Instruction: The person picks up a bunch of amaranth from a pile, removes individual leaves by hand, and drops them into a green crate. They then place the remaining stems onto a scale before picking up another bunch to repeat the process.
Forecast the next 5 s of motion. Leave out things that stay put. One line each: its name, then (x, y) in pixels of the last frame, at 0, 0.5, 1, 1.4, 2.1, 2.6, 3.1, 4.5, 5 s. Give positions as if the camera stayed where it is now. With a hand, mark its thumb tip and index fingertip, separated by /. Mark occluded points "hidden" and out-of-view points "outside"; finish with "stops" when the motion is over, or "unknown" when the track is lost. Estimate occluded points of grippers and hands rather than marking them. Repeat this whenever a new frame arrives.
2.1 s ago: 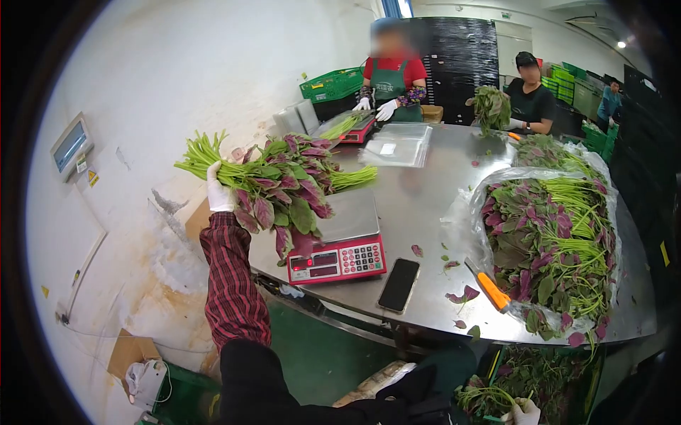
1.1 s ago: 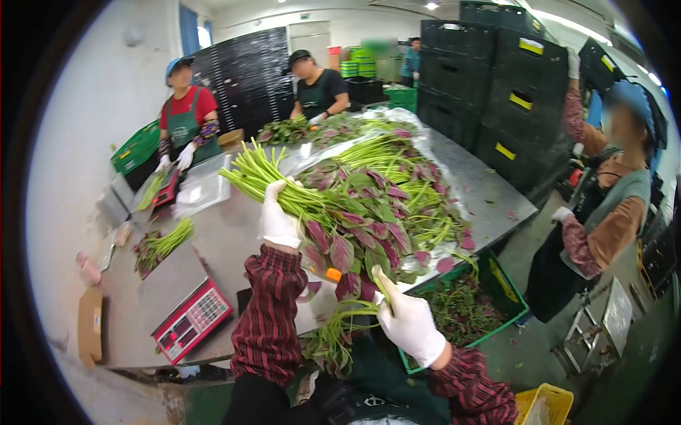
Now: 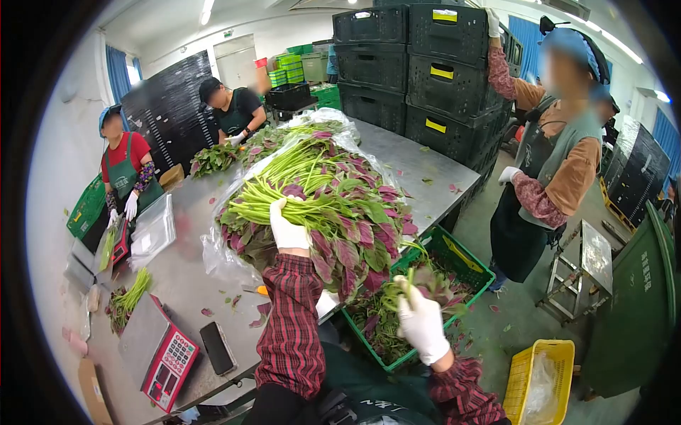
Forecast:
large bunch of amaranth: (325, 223) (347, 226) (368, 208) (372, 210) (337, 212) (344, 232) (293, 230) hidden hidden
small sprig of amaranth stems: (417, 289) (360, 309) (421, 237) (418, 240) (398, 284) (354, 317) (431, 308) hidden hidden
left hand: (281, 199)/(286, 198) (300, 199)/(307, 197) (319, 188)/(328, 186) (323, 189)/(333, 189) (298, 195)/(304, 193) (319, 217)/(322, 214) (263, 223)/(267, 220) unknown
right hand: (403, 297)/(399, 279) (356, 305)/(355, 312) (405, 244)/(414, 232) (410, 250)/(407, 249) (394, 279)/(394, 259) (348, 288)/(355, 292) (438, 288)/(442, 276) unknown

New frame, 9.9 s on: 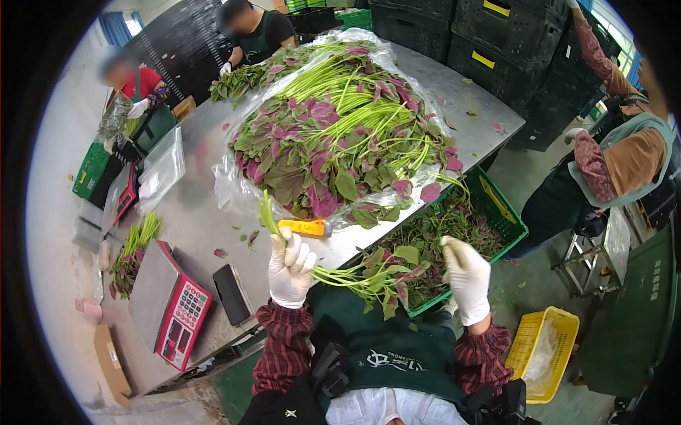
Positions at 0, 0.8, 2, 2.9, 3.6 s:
small sprig of amaranth stems: (343, 278) (324, 272) (94, 255) (158, 259) (158, 259)
left hand: (271, 237)/(286, 236) (249, 238)/(263, 233) (96, 257)/(93, 246) (188, 231)/(186, 217) (330, 203)/(338, 189)
right hand: (444, 250)/(445, 242) (473, 233)/(475, 222) (436, 255)/(438, 253) (416, 278)/(423, 282) (430, 304)/(438, 308)

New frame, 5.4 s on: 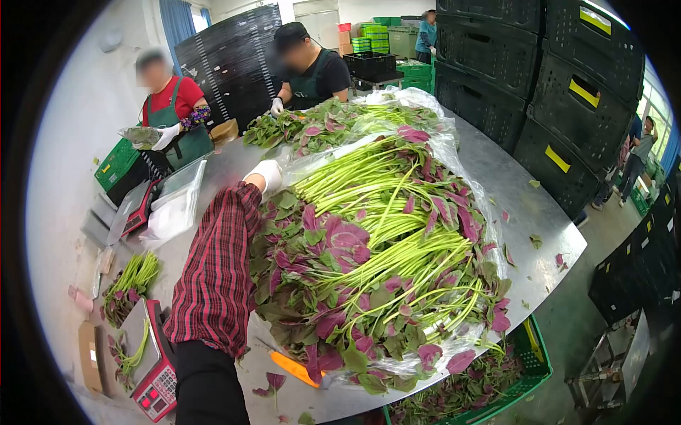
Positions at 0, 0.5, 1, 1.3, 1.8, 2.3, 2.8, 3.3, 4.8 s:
bunch of long-stemmed amaranth: hidden hidden hidden hidden hidden hidden (391, 164) (393, 170) (412, 173)

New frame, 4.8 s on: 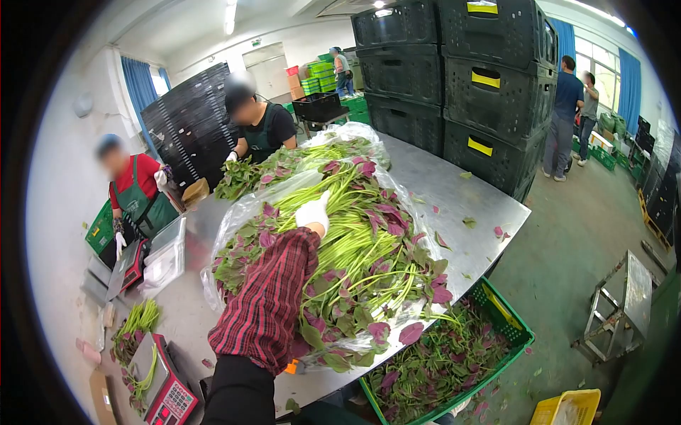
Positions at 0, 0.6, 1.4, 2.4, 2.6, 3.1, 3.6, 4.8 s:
bunch of long-stemmed amaranth: (332, 193) (334, 216) (354, 273) (437, 402) (406, 417) outside outside outside
left hand: (319, 211)/(327, 193) (325, 243)/(342, 218) (331, 278)/(347, 263) (387, 417)/(394, 371) (395, 423)/(408, 389) (368, 421)/(388, 408) outside/(387, 419) outside
right hand: outside (371, 247)/(374, 239) (346, 302)/(353, 263) (415, 414)/(427, 404) (397, 422)/(409, 419) outside outside (461, 405)/(461, 389)

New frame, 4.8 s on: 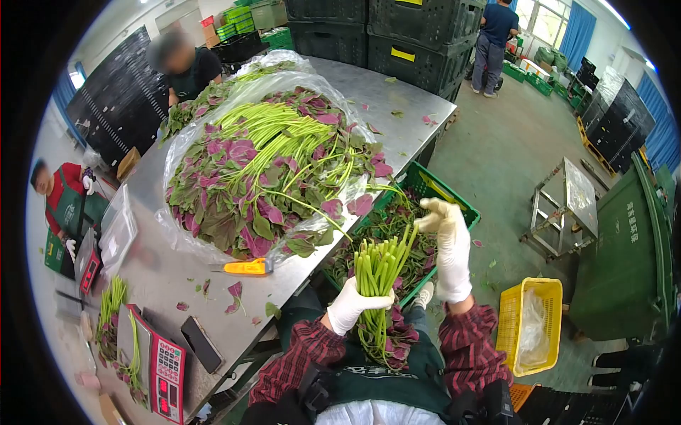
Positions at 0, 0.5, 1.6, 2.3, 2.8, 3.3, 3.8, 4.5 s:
bunch of long-stemmed amaranth: (378, 297) (373, 310) (351, 287) (338, 310) (318, 330) (305, 338) (342, 289) (343, 285)
orange utility knife: (246, 267) (246, 267) (246, 267) (246, 267) (225, 269) (217, 266) (396, 234) (412, 254)
left hand: (391, 303)/(393, 288) (385, 320)/(397, 299) (346, 261)/(345, 255) (355, 314)/(355, 297) (330, 345)/(325, 318) (310, 346)/(309, 332) (356, 288)/(355, 274) (366, 285)/(358, 271)
right hand: (430, 219)/(425, 209) (360, 257)/(383, 257) (421, 327)/(414, 313) (326, 271)/(323, 259) (226, 290)/(231, 275) (218, 270)/(214, 261) (392, 237)/(392, 223) (417, 263)/(417, 260)

